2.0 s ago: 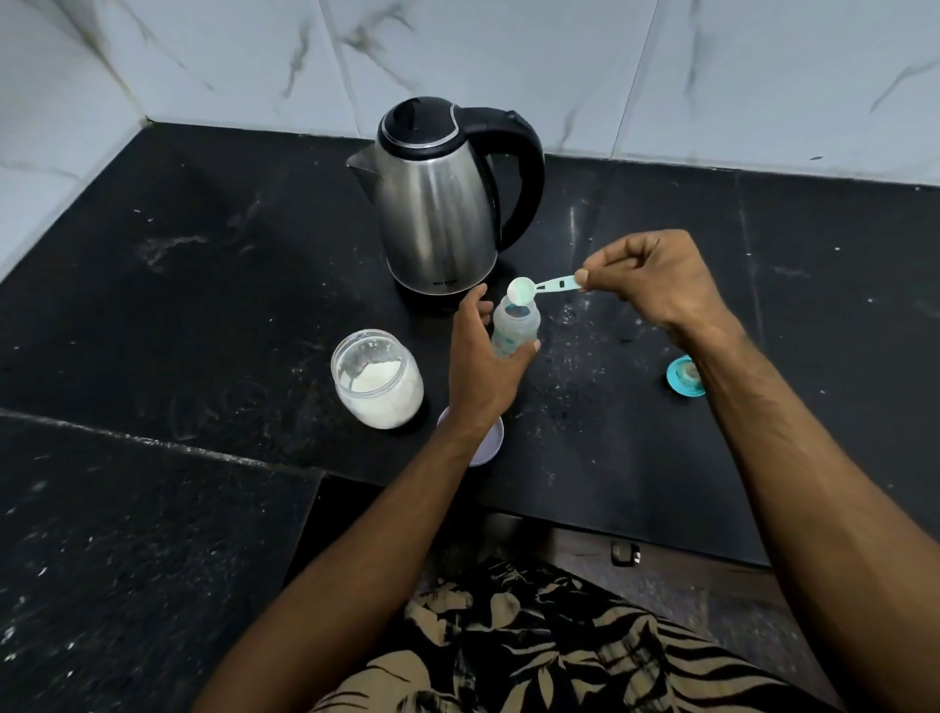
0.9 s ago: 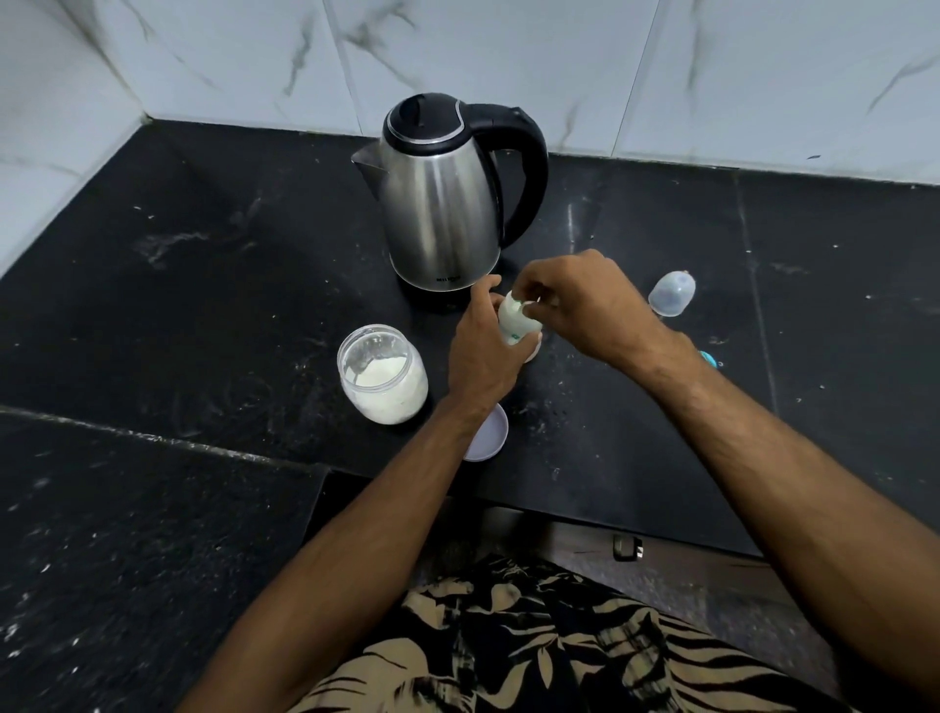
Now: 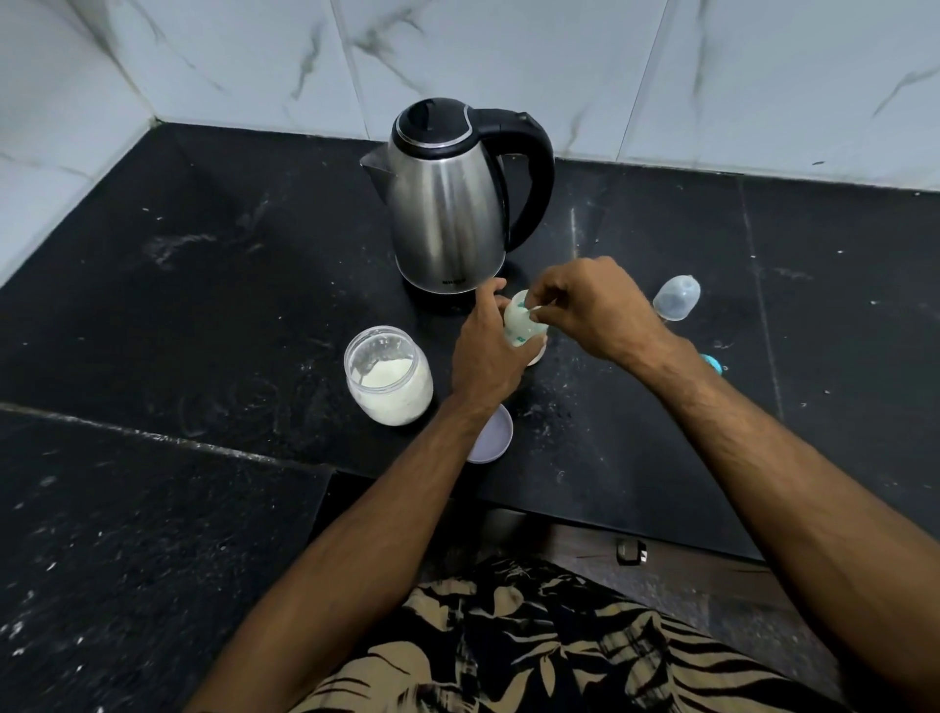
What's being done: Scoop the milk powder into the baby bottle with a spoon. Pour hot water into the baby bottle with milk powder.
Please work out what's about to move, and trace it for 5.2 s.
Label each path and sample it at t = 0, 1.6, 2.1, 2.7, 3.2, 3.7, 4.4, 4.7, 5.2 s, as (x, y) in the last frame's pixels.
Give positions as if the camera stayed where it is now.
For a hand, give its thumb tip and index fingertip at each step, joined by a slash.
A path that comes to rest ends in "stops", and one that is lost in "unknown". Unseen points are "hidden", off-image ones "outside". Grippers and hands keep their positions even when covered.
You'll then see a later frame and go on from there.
mint green measuring spoon: (527, 309) (374, 368) hidden hidden hidden hidden hidden hidden hidden
steel electric kettle: (449, 203) (449, 203) (449, 203) (449, 203) (451, 200) (455, 200) (542, 154) (618, 157) (681, 195)
left hand: (550, 335)/(503, 285) (479, 401)/(464, 384) (516, 376)/(476, 339) (509, 296)/(471, 277) (503, 281)/(469, 266) (521, 294)/(474, 275) (558, 327)/(502, 289) (560, 340)/(519, 296) (550, 340)/(522, 302)
right hand: (533, 306)/(530, 298) (387, 338)/(388, 338) (429, 295)/(436, 305) (538, 168)/(545, 175) (504, 114)/(520, 154) (498, 120)/(528, 176) (625, 44)/(652, 133) (730, 24)/(748, 132) (778, 57)/(829, 140)

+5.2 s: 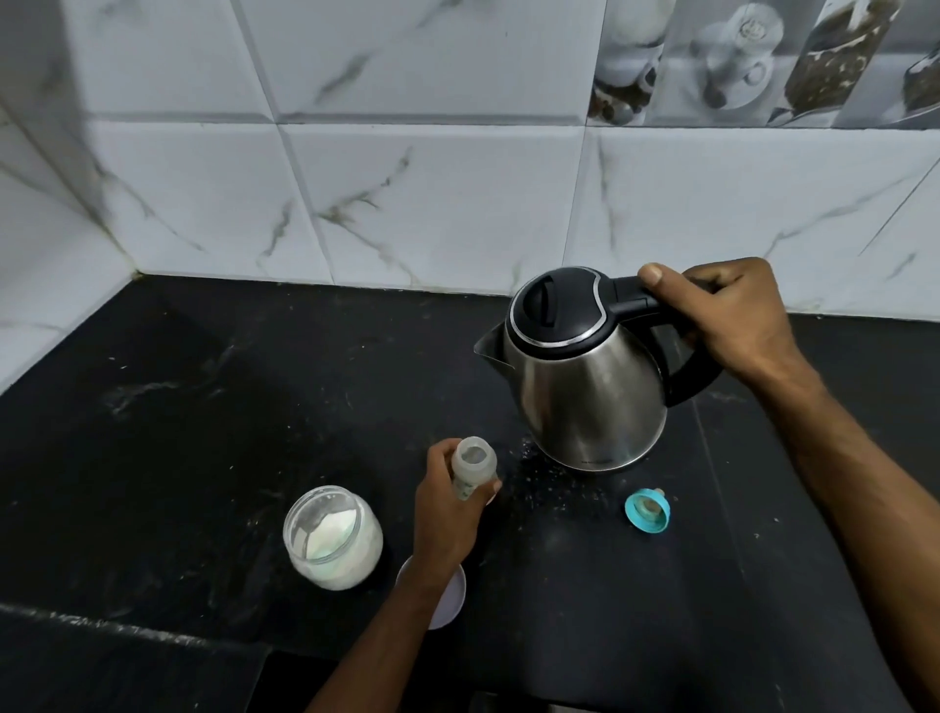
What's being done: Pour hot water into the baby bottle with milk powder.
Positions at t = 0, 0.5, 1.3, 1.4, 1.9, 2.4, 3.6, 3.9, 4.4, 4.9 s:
steel electric kettle: (585, 373) (594, 402) (600, 414) (598, 415) (590, 427) stops
right hand: (643, 266)/(699, 325) (607, 305)/(678, 333) (569, 328)/(660, 335) (566, 333)/(652, 338) (553, 345)/(638, 350) (554, 339)/(635, 346) (558, 333)/(648, 336) (558, 332)/(649, 332) stops

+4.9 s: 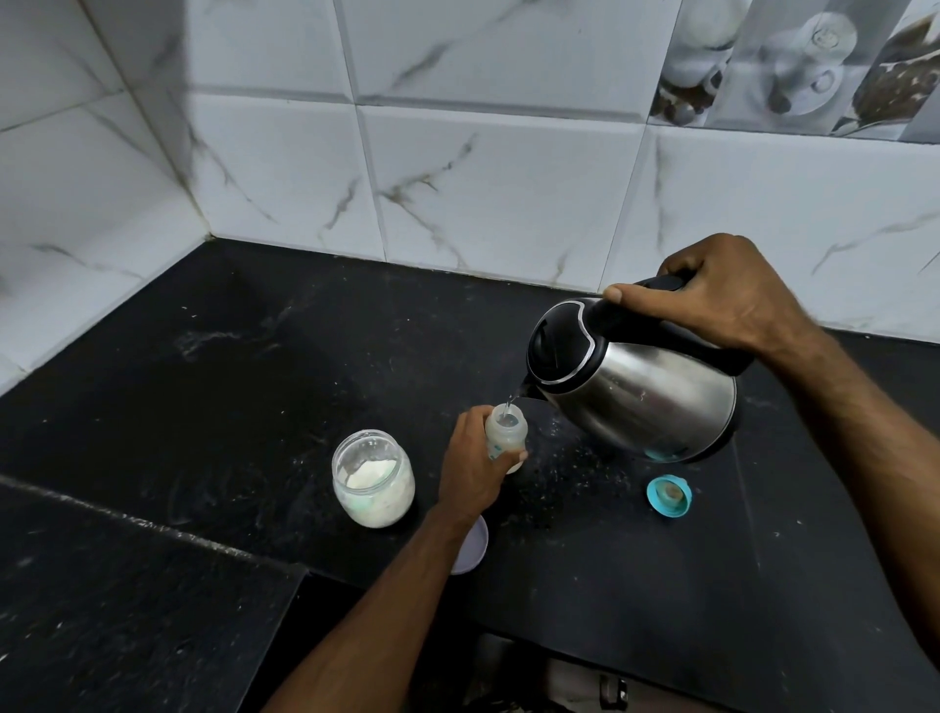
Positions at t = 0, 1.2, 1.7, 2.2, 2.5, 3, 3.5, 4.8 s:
right hand: (605, 295)/(697, 309) (604, 295)/(682, 318) (607, 295)/(690, 313) (610, 293)/(704, 308) (608, 293)/(704, 306) (610, 295)/(692, 317) (610, 299)/(690, 315) (630, 273)/(705, 307)

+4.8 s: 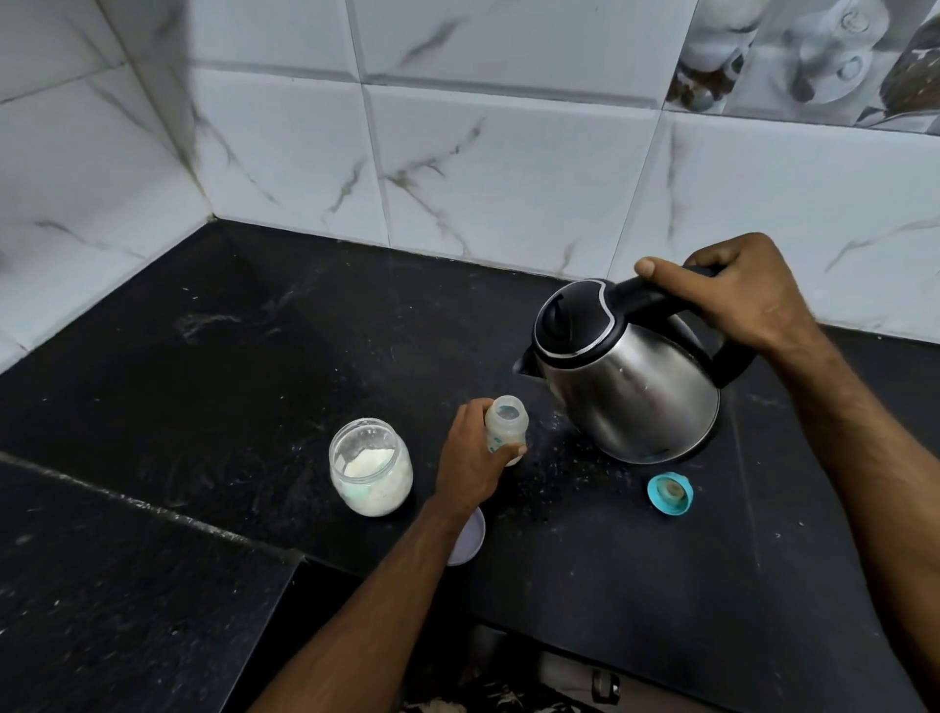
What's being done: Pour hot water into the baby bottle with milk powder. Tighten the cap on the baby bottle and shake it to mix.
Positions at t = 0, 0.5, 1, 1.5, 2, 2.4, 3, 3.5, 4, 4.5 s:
clear baby bottle: (507, 428) (507, 428) (506, 427) (505, 427) (506, 425) (504, 426) (511, 435) (549, 474) (541, 480) (542, 482)
steel electric kettle: (627, 372) (575, 327) (493, 318) (470, 326) stops
teal bottle ring with nipple: (670, 492) (670, 492) (670, 492) (670, 492) (670, 492) (670, 492) (672, 491) (615, 454) (554, 453) (554, 455)
left hand: (521, 444)/(497, 408) (524, 446)/(503, 411) (525, 446)/(503, 410) (525, 444)/(501, 408) (524, 444)/(504, 403) (526, 445)/(502, 405) (529, 456)/(505, 414) (566, 499)/(556, 448) (566, 499)/(547, 455) (558, 501)/(547, 451)
right hand: (639, 264)/(716, 301) (613, 218)/(670, 279) (531, 231)/(573, 287) (523, 247)/(549, 307) (537, 252)/(548, 305) (612, 333)/(614, 335) (684, 527)/(649, 480) (587, 490)/(593, 437) (552, 482)/(534, 433) (559, 488)/(545, 416)

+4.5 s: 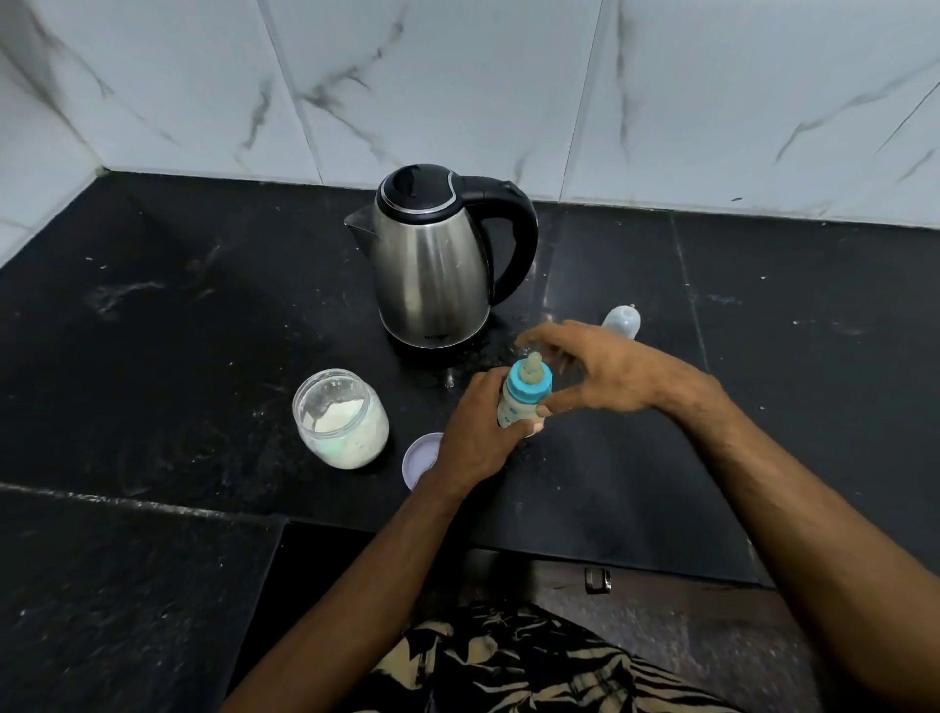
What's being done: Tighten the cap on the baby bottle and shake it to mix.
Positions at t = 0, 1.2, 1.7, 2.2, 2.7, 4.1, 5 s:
right hand: (538, 409)/(516, 341) (529, 395)/(517, 349) (526, 404)/(531, 369) (522, 409)/(527, 358) (533, 405)/(518, 355) (515, 407)/(530, 377) (508, 402)/(531, 373)

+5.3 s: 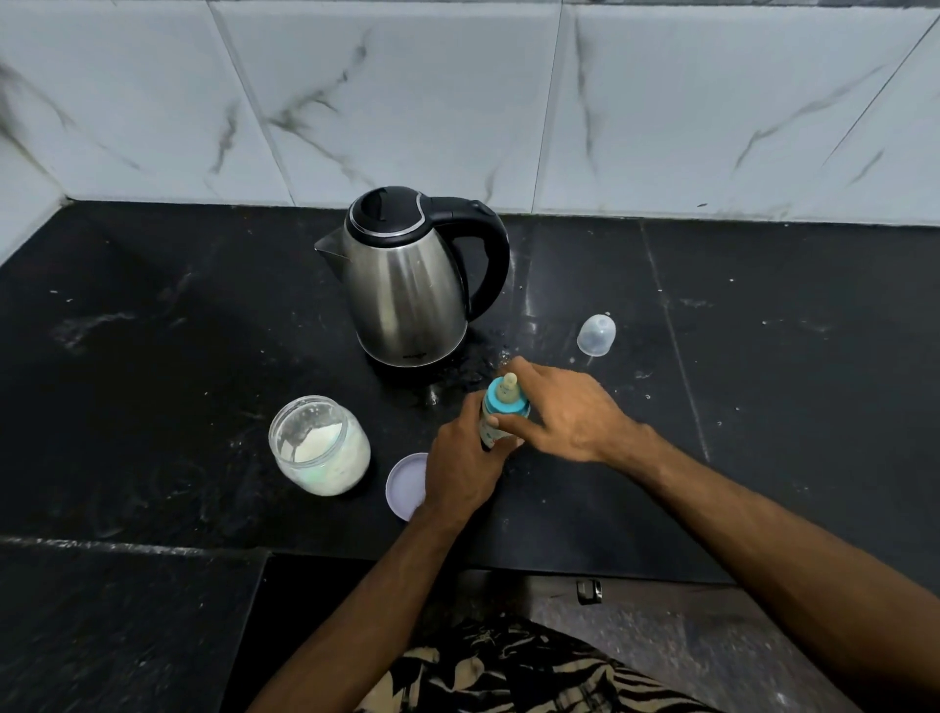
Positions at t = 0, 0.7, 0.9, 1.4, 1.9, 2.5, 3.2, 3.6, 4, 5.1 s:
clear baby bottle: (501, 423) (499, 422) (501, 424) (503, 422) (503, 422) (500, 422) (502, 420) (504, 416) (550, 349) (521, 340)
teal bottle ring with nipple: (507, 395) (505, 395) (506, 394) (504, 396) (505, 396) (505, 402) (503, 402) (510, 398) (591, 313) (562, 308)
clear dome bottle cap: (596, 335) (596, 335) (596, 335) (593, 334) (549, 314) (505, 390) (504, 388) (513, 383) (603, 302) (574, 298)
left hand: (522, 433)/(495, 396) (517, 429)/(492, 398) (525, 433)/(493, 398) (525, 435)/(492, 397) (526, 434)/(490, 394) (519, 429)/(492, 399) (497, 435)/(486, 399) (504, 442)/(485, 393) (458, 461)/(442, 429) (437, 453)/(434, 429)
right hand: (490, 415)/(514, 390) (484, 413)/(508, 389) (512, 400)/(513, 365) (579, 337)/(596, 308) (538, 321)/(561, 277) (493, 414)/(496, 360) (483, 425)/(499, 363) (490, 424)/(515, 343) (566, 326)/(610, 293) (532, 321)/(567, 293)

